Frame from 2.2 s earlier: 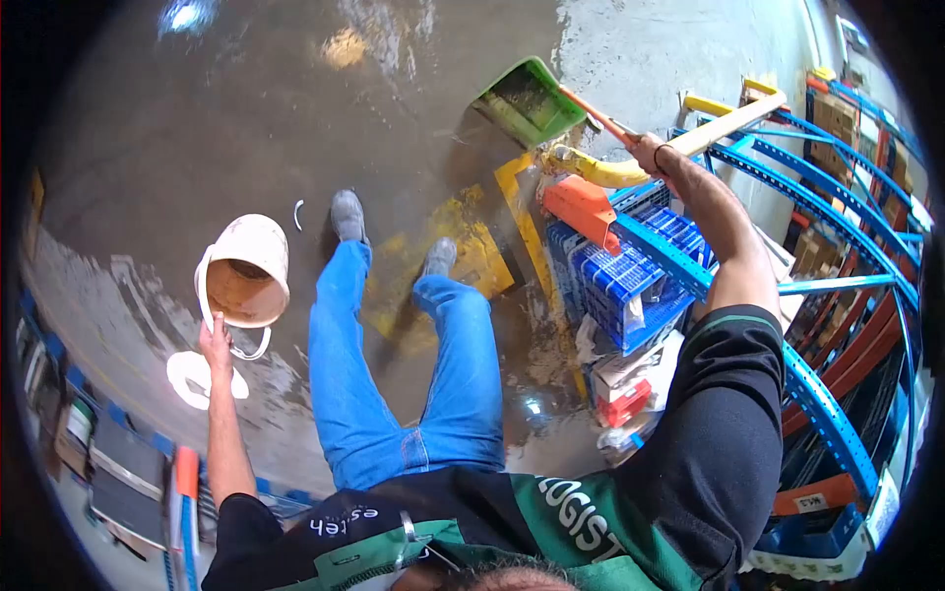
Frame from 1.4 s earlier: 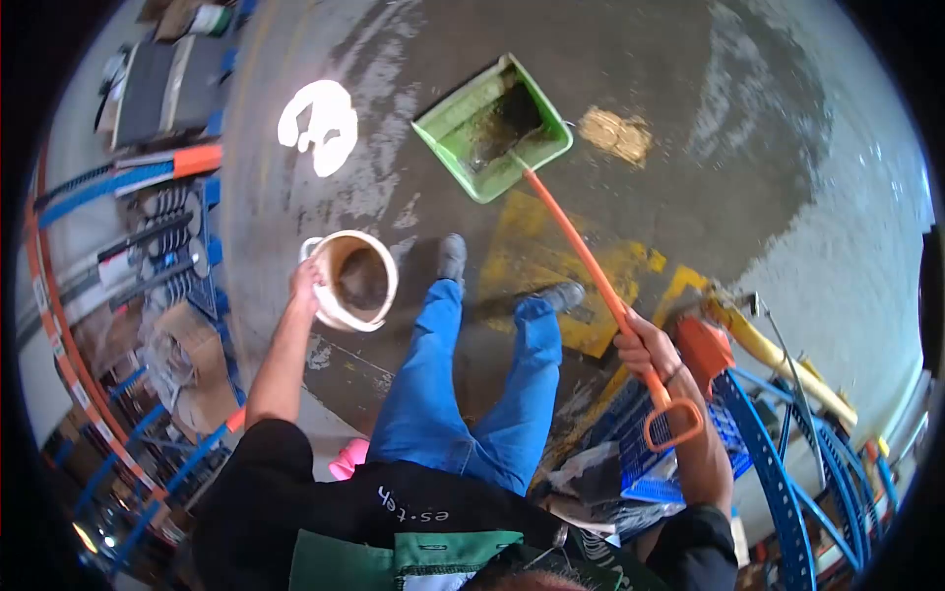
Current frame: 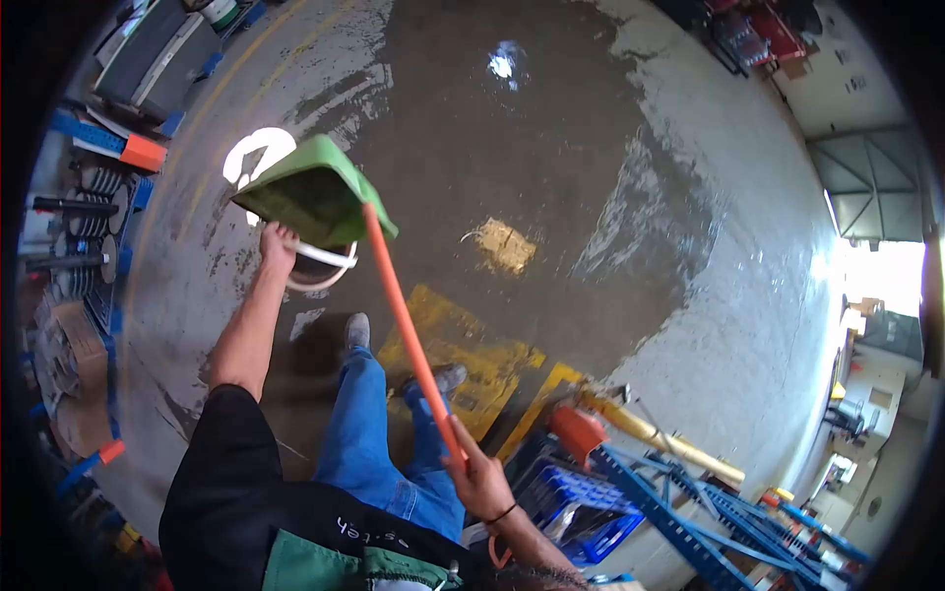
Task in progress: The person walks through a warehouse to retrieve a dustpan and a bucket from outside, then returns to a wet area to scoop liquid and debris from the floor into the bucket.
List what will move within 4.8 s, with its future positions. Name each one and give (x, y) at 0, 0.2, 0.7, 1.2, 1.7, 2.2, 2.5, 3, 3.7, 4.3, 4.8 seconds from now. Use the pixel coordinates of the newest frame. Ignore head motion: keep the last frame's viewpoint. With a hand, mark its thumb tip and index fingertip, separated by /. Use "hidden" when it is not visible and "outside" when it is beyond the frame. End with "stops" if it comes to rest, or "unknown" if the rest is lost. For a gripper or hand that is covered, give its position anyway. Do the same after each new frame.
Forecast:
green dustpan with long orange handle: (317, 195) (323, 195) (434, 54) outside outside outside (456, 18) (421, 276) (564, 307) (570, 122) (425, 61)
dirty white plastic bucket: (314, 262) (312, 291) (319, 263) (387, 155) (486, 75) (510, 38) (512, 81) (567, 245) (544, 312) (507, 242) (584, 207)
left hand: (278, 219)/(279, 222) (272, 256)/(271, 262) (288, 270)/(296, 277) (356, 168)/(364, 172) (472, 71)/(474, 77) (513, 43)/(519, 45) (523, 91)/(528, 93) (575, 252)/(576, 251) (565, 358)/(560, 357) (535, 305)/(527, 303) (609, 249)/(611, 245)
right hand: (451, 460)/(462, 419) (480, 415)/(483, 377) (531, 87)/(538, 92) outside outside outside outside (442, 200)/(445, 187) (498, 43)/(457, 77) outside outside

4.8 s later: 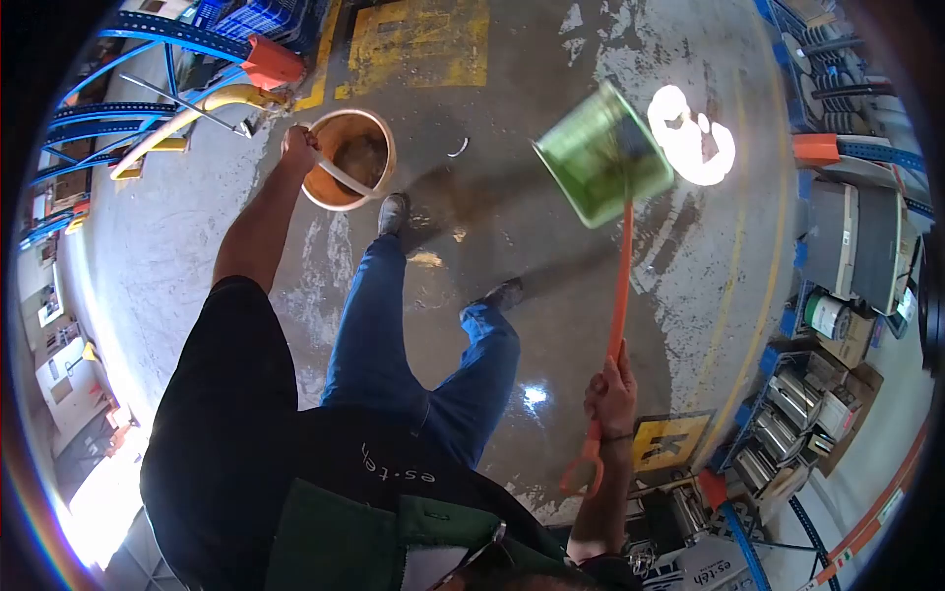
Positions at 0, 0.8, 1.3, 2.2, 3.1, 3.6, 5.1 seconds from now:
green dustpan with long orange handle: (604, 154) (439, 149) (302, 26) hidden (229, 6) (264, 11) (194, 304)
dirty white plastic bucket: (347, 160) (232, 135) (225, 157) (261, 14) (260, 88) (241, 226) (250, 274)
left hand: (302, 127)/(302, 130) (209, 138)/(212, 139) (207, 154)/(213, 155) (247, 11)/(248, 14) (229, 94)/(229, 94) (234, 227)/(242, 229) (250, 287)/(255, 285)
right hand: (613, 361)/(619, 340) (486, 189)/(491, 195) (323, 32)/(315, 38) outside outside outside (201, 235)/(199, 228)

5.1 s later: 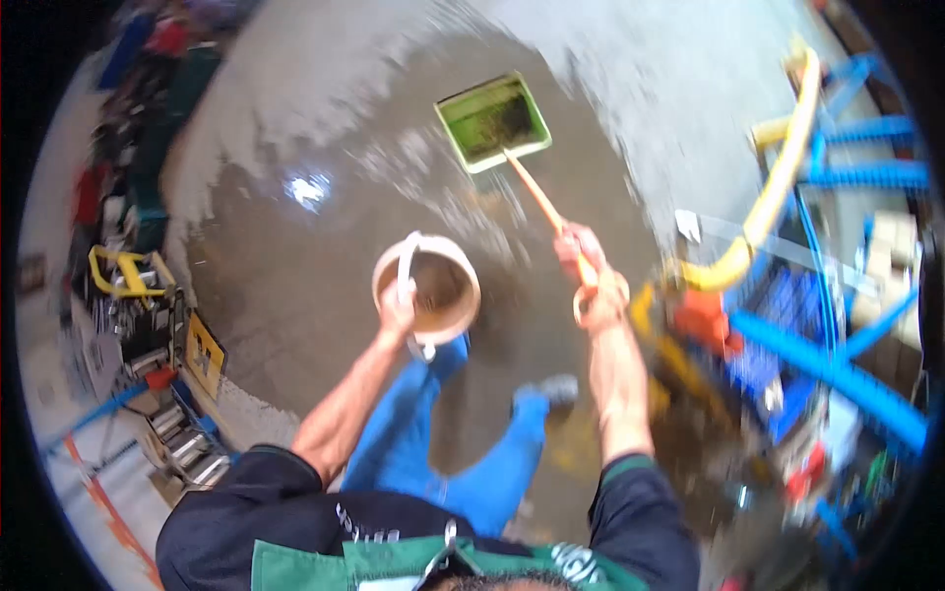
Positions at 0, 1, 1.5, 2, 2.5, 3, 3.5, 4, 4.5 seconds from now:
green dustpan with long orange handle: (493, 123) (176, 102) (460, 262) (679, 393) (634, 518) (601, 524) (566, 456) (382, 217) (89, 99)
dirty white plastic bucket: (427, 288) (345, 136) (429, 213) (510, 322) (504, 351) (426, 376) (371, 333) (294, 274) (251, 260)
left hand: (409, 283)/(410, 286) (297, 100)/(295, 97) (369, 139)/(375, 139) (484, 280)/(486, 286) (470, 322)/(472, 326) (390, 357)/(393, 362) (330, 305)/(333, 309) (267, 272)/(270, 274) (218, 233)/(217, 237)
right hand: (564, 222)/(570, 234) (681, 528)/(699, 346) (637, 525)/(668, 498) (618, 566)/(625, 542) (619, 571)/(620, 569) (602, 561)/(602, 562) (575, 498)/(576, 500) (458, 321)/(463, 333) (183, 90)/(172, 110)

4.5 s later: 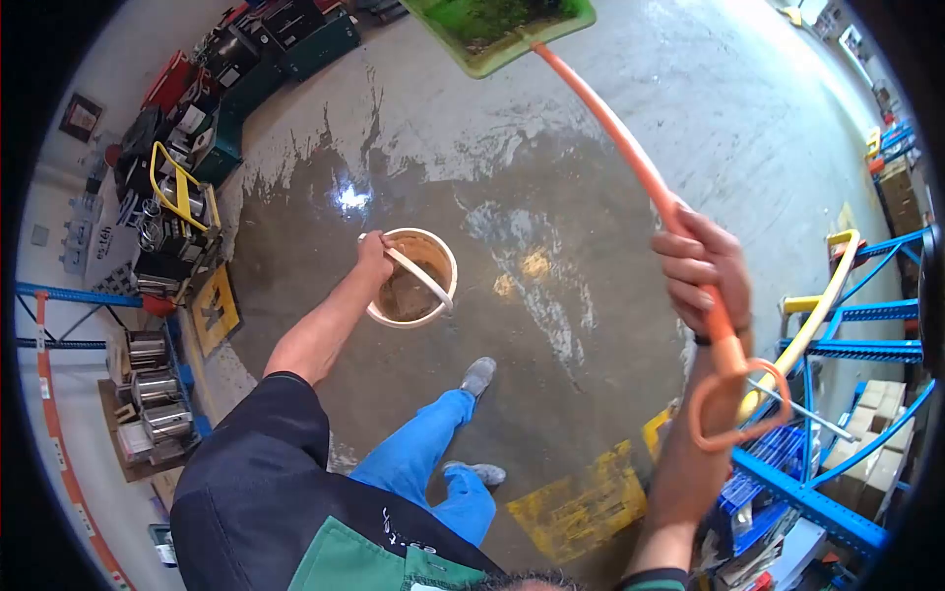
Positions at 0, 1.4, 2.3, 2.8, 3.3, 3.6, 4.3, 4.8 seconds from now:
green dustpan with long orange handle: (499, 22) (622, 476) outside outside (541, 537) (522, 407) (355, 53) (324, 303)
dirty white plastic bucket: (409, 276) (538, 372) (518, 536) (507, 496) (454, 402) (407, 344) (352, 287) (399, 270)
left hand: (382, 232)/(382, 235) (552, 312)/(550, 315) (526, 521)/(522, 525) (503, 481)/(498, 490) (440, 373)/(441, 376) (387, 327)/(389, 328) (334, 257)/(335, 255) (371, 220)/(373, 226)
right hand: (686, 209)/(676, 215) outside/(556, 587) outside outside (532, 579)/(533, 586) (528, 456)/(530, 463) (476, 253)/(487, 220) outside/(510, 572)

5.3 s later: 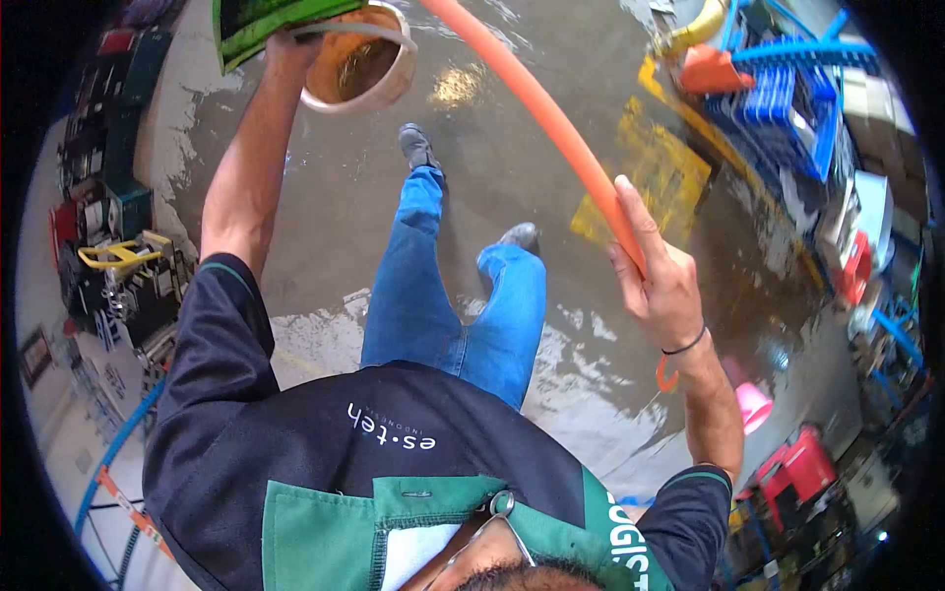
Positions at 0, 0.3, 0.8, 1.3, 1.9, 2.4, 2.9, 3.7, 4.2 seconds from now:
green dustpan with long orange handle: (281, 22) (480, 96) (609, 343) (578, 359) (515, 254) (380, 108) (162, 51) (93, 111) (130, 147)
dirty white plastic bucket: (356, 59) (413, 155) (360, 213) (281, 256) (273, 198) (220, 160) (208, 199) (151, 126) (163, 161)
left hand: (284, 7)/outside (362, 103)/(363, 110) (327, 193)/(325, 202) (242, 237)/(245, 248) (230, 192)/(229, 203) (204, 172)/(205, 180) (196, 201)/(199, 203) (141, 132)/(144, 130) (144, 162)/(146, 155)
right hand: (615, 248)/(630, 182) (580, 395)/(601, 357) (594, 435)/(593, 432) (598, 411)/(599, 415) (547, 301)/(548, 304) (409, 97)/(405, 98) (213, 46)/(215, 48) (90, 106)/(108, 77) (188, 185)/(182, 154)

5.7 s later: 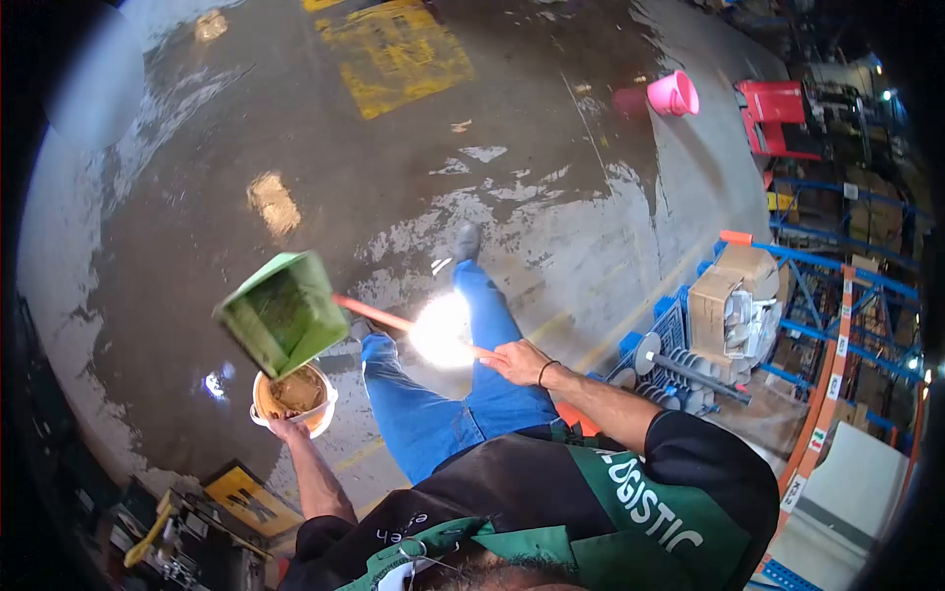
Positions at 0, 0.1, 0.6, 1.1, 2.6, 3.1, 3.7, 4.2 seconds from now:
green dustpan with long orange handle: (283, 315) (341, 262) (627, 141) (647, 147) hidden outside outside outside
dirty white plastic bucket: (294, 397) (302, 378) (447, 202) (565, 112) (260, 225) (227, 125) (291, 44) (357, 43)
left hand: (269, 411)/(274, 406) (274, 392)/(281, 390) (419, 197)/(423, 199) (547, 100)/(552, 105) (215, 258)/(222, 251) (170, 160)/(170, 158) (217, 43)/(214, 39) (304, 21)/(314, 17)
right hand: (489, 363)/(501, 362) (521, 343)/(526, 345) (675, 180)/(678, 184) (687, 165)/(689, 166) outside unknown

